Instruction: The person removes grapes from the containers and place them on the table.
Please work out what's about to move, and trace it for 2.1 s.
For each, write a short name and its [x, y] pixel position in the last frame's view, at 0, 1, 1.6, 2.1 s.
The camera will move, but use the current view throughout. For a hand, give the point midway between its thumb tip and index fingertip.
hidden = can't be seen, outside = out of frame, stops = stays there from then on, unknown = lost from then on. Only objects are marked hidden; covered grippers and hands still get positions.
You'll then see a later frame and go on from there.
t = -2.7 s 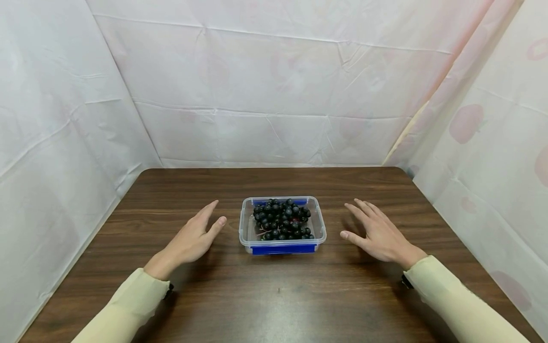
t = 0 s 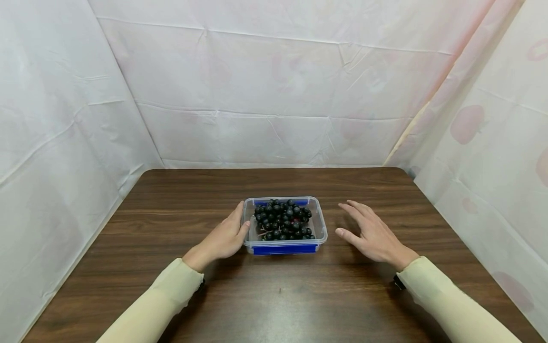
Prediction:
right hand: [339, 219] [327, 214] [319, 213] [311, 211]

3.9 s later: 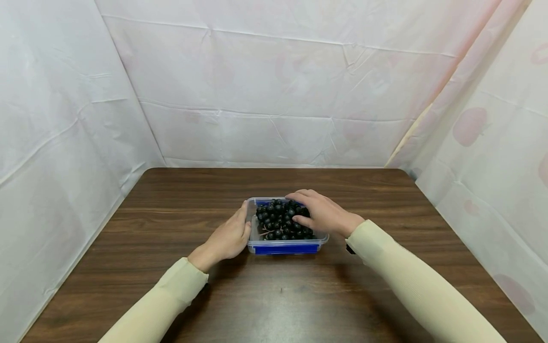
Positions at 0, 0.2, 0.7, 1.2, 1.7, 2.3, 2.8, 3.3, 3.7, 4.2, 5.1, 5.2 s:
large bunch of black grapes: [285, 212] [285, 212] [285, 212] [285, 212] [281, 213] [281, 213] [281, 213] [282, 212] [283, 211] [284, 208] [287, 200] [288, 199]
right hand: [288, 209] [286, 209] [282, 209] [279, 212] [277, 213] [275, 213] [275, 213] [277, 212] [278, 211] [279, 208] [284, 201] [285, 199]

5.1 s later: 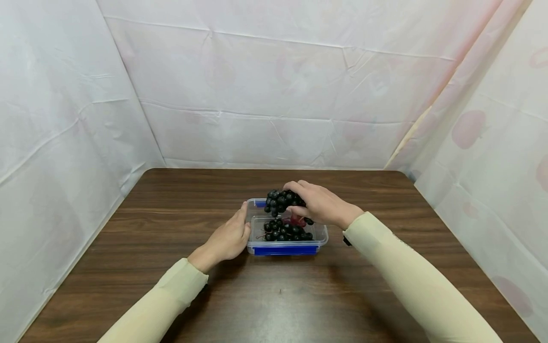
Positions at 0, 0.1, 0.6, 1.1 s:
large bunch of black grapes: [287, 201] [288, 200] [292, 194] [297, 191]
right hand: [284, 201] [285, 200] [289, 195] [294, 191]

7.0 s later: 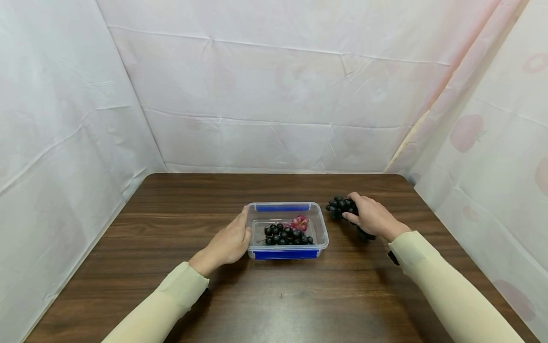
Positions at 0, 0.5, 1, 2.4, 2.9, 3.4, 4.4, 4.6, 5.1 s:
right hand: [345, 207] [348, 211] [348, 211] [347, 206] [345, 205] [339, 205] [331, 207] [329, 208] [325, 209]

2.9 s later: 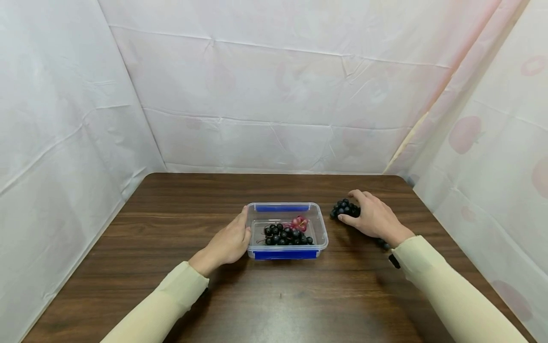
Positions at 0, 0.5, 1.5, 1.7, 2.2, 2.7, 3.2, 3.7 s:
right hand: [344, 206] [339, 205] [331, 207] [329, 208] [325, 209] [322, 211] [317, 212] [313, 213]

